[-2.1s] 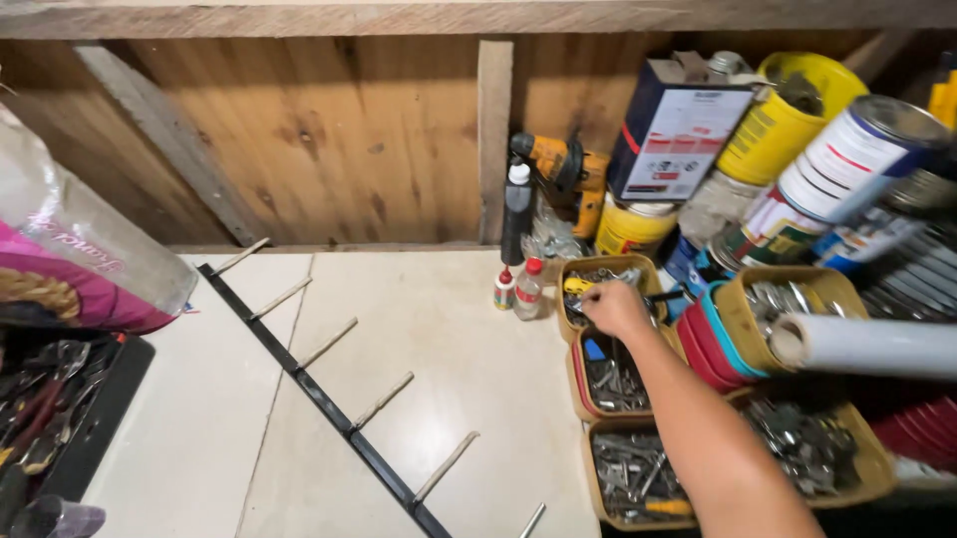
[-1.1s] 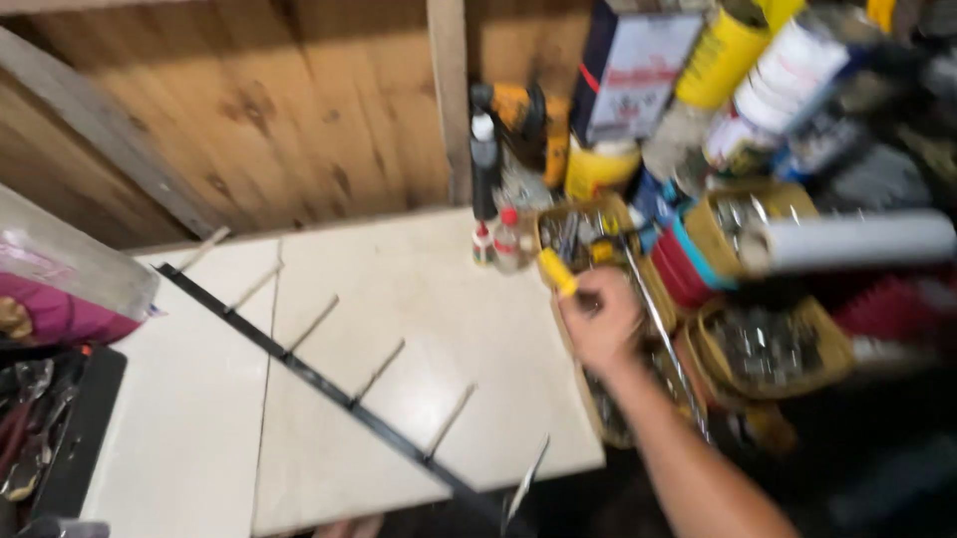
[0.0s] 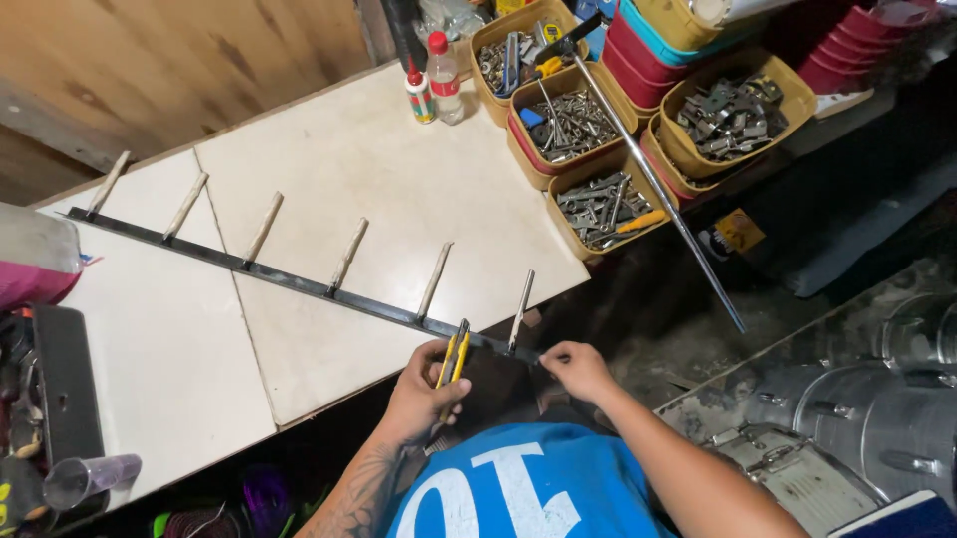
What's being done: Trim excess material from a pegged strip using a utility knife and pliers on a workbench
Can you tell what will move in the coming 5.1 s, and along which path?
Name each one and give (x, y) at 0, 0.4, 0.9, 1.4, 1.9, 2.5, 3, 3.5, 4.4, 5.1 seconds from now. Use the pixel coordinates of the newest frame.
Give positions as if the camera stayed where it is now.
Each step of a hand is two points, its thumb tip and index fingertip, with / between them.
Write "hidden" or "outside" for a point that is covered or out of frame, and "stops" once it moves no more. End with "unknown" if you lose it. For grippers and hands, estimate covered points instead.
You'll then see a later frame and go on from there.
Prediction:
yellow utility knife: (453, 363) (470, 368) (475, 354) (498, 338) (508, 337) (507, 338) (504, 339) (505, 341) (501, 352) (497, 364)
left hand: (469, 384)/(449, 355) (469, 382)/(462, 363) (484, 353)/(477, 370) (501, 363)/(491, 332) (509, 367)/(500, 334) (505, 371)/(498, 338) (499, 370)/(497, 339) (501, 378)/(495, 341) (498, 386)/(494, 352) (493, 392)/(487, 361)
right hand: (543, 360)/(543, 359) (532, 357)/(533, 353) (514, 369)/(519, 316) (515, 367)/(521, 318) (522, 366)/(513, 331) (522, 363)/(511, 335) (517, 363)/(507, 337) (519, 362)/(505, 340) (518, 367)/(503, 353) (519, 367)/(509, 349)

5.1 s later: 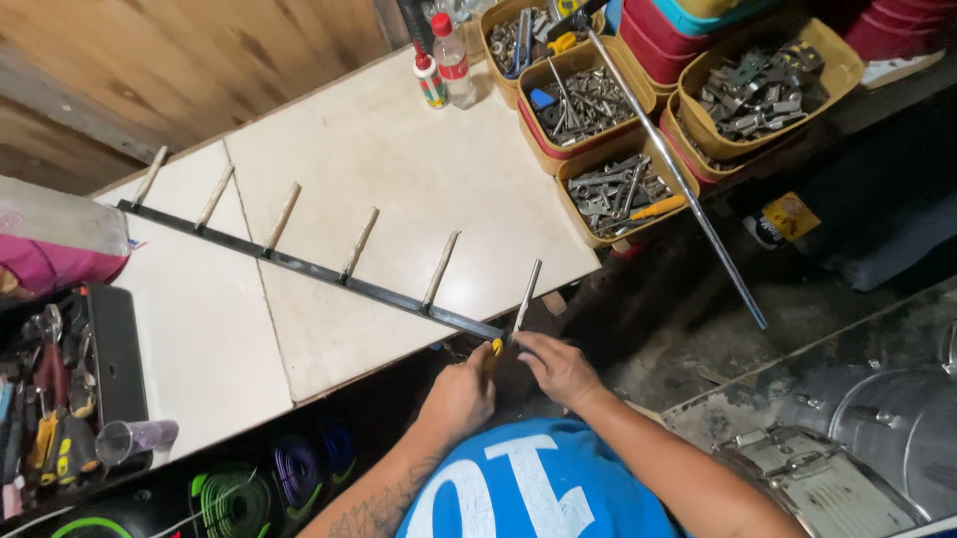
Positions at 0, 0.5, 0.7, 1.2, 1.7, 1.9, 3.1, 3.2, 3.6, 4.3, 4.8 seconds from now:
yellow utility knife: (495, 350) (502, 328) (504, 328) (506, 324) (504, 325) (503, 331) (512, 309) stops
left hand: (490, 378)/(488, 346) (496, 355)/(495, 325) (498, 354)/(498, 325) (501, 360)/(498, 324) (497, 358)/(496, 326) (496, 354)/(494, 327) (510, 341)/(502, 309) (511, 341)/(502, 309) (510, 343)/(503, 309) (509, 350)/(504, 309) (505, 360)/(502, 310)
right hand: (523, 353)/(512, 336) (517, 351)/(526, 305) (517, 353)/(517, 314) (520, 351)/(505, 324) (516, 349)/(502, 326) (515, 351)/(501, 328) (529, 338)/(515, 315) stops

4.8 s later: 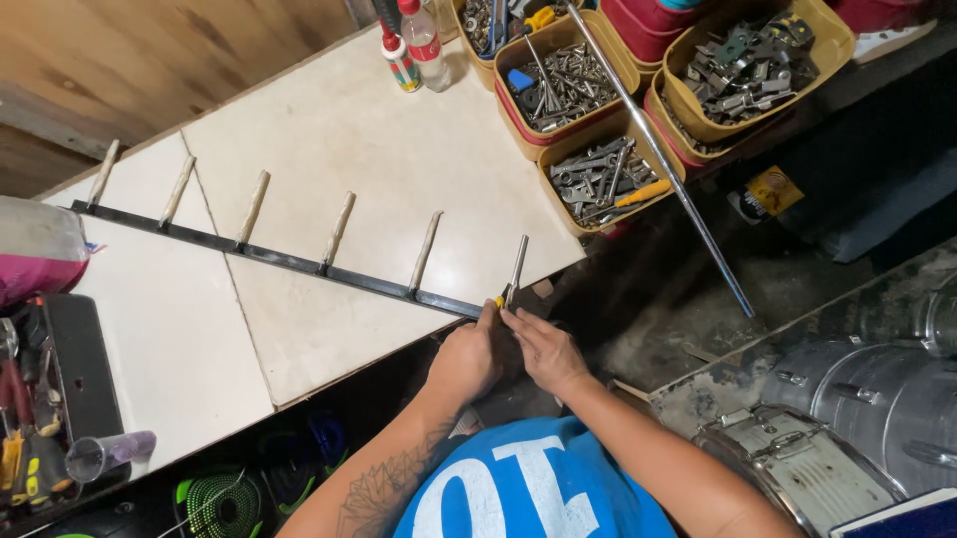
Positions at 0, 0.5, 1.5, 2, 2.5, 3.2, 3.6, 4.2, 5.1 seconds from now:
yellow utility knife: (498, 305) (496, 313) (500, 305) (498, 306) (499, 311) (492, 323) (488, 328) (492, 333) (496, 327)
left hand: (492, 358)/(487, 305) (493, 344)/(489, 309) (493, 353)/(489, 305) (491, 354)/(489, 308) (491, 359)/(490, 311) (489, 376)/(483, 325) (487, 381)/(480, 330) (491, 364)/(484, 328) (489, 366)/(489, 324)
right hand: (518, 331)/(500, 314) (516, 332)/(502, 311) (520, 331)/(502, 312) (521, 331)/(501, 315) (522, 333)/(502, 318) (527, 336)/(497, 328) (525, 337)/(499, 329) (516, 335)/(510, 316) (515, 335)/(530, 313)

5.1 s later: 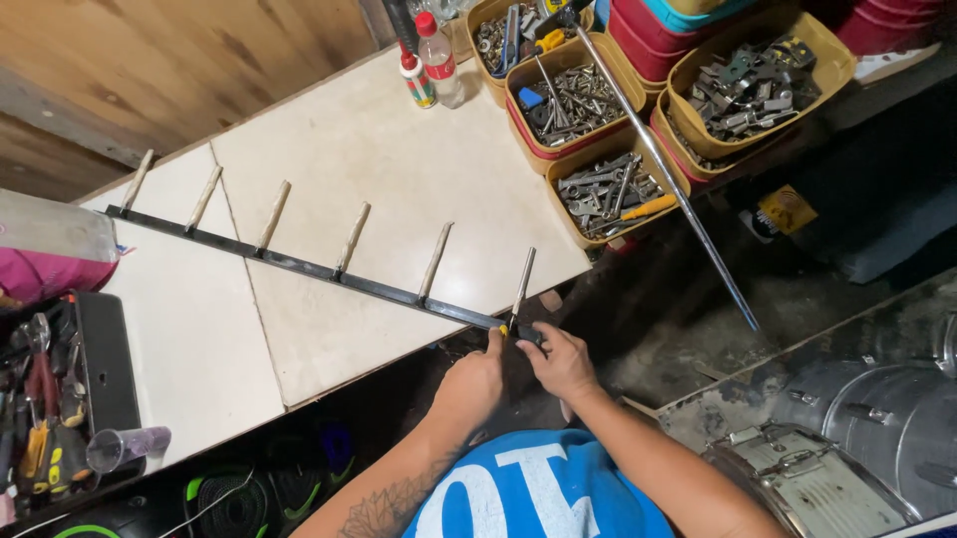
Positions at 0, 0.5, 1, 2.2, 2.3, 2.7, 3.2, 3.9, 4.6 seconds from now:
left hand: (495, 371)/(495, 331) (494, 370)/(495, 332) (494, 369)/(495, 334) (495, 365)/(489, 315) (500, 359)/(492, 314) (517, 343)/(497, 313) (515, 347)/(495, 315) (512, 356)/(498, 319) (498, 364)/(499, 329)
right hand: (522, 344)/(537, 322) (522, 343)/(532, 327) (522, 342)/(531, 327) (517, 342)/(519, 295) (518, 342)/(519, 299) (522, 342)/(523, 304) (522, 339)/(523, 321) stops

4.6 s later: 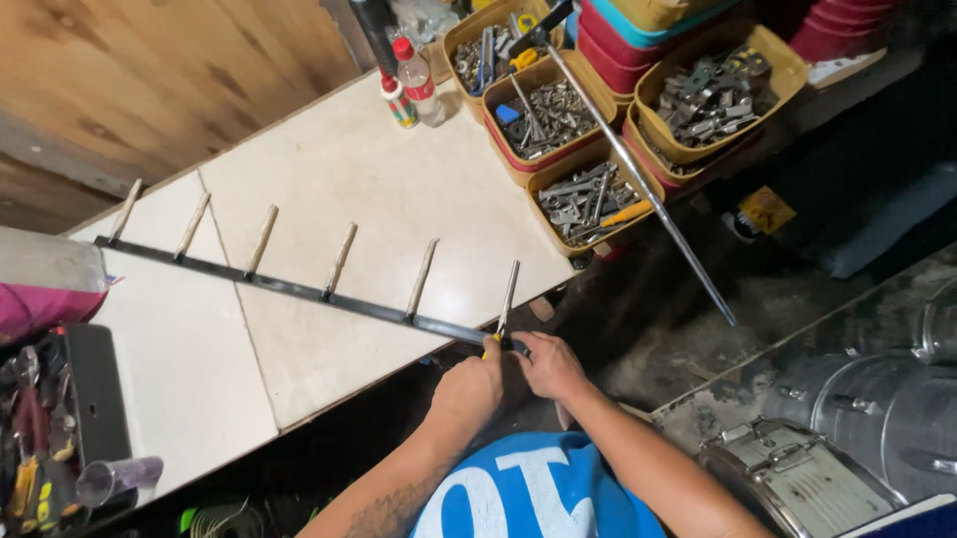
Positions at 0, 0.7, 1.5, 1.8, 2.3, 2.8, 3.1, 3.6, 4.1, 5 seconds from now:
yellow utility knife: (495, 341) (463, 360) (481, 339) (490, 335) (488, 338) (480, 335) (488, 341) (485, 338) (491, 331) (491, 333)
left hand: (487, 374)/(487, 340) (464, 389)/(456, 352) (479, 384)/(482, 336) (485, 381)/(489, 338) (487, 383)/(486, 340) (479, 374)/(473, 336) (486, 379)/(482, 340) stops
right hand: (512, 351)/(512, 336) (511, 314)/(507, 317) (508, 320)/(506, 322) stops

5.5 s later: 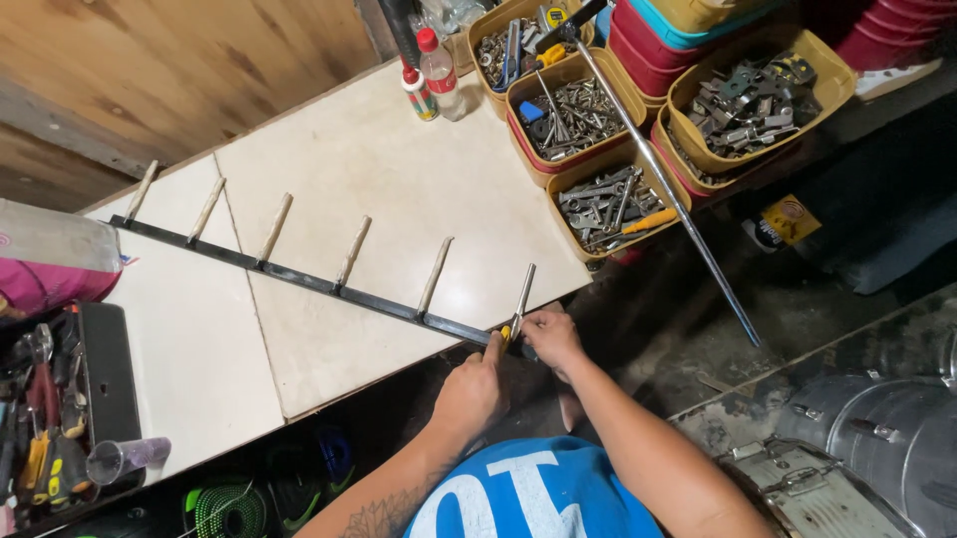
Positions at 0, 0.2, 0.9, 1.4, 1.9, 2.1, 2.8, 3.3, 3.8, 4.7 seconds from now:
yellow utility knife: (504, 335) (504, 335) (503, 344) (504, 344) (502, 345) (499, 344) (503, 343) (504, 344) (502, 350) (501, 363)
left hand: (497, 384)/(495, 335) (492, 383)/(495, 336) (500, 379)/(501, 340) (500, 379)/(501, 340) (497, 382)/(498, 344) (494, 386)/(493, 342) (500, 396)/(497, 339) (495, 391)/(497, 344) (493, 396)/(497, 349) (495, 409)/(490, 358)

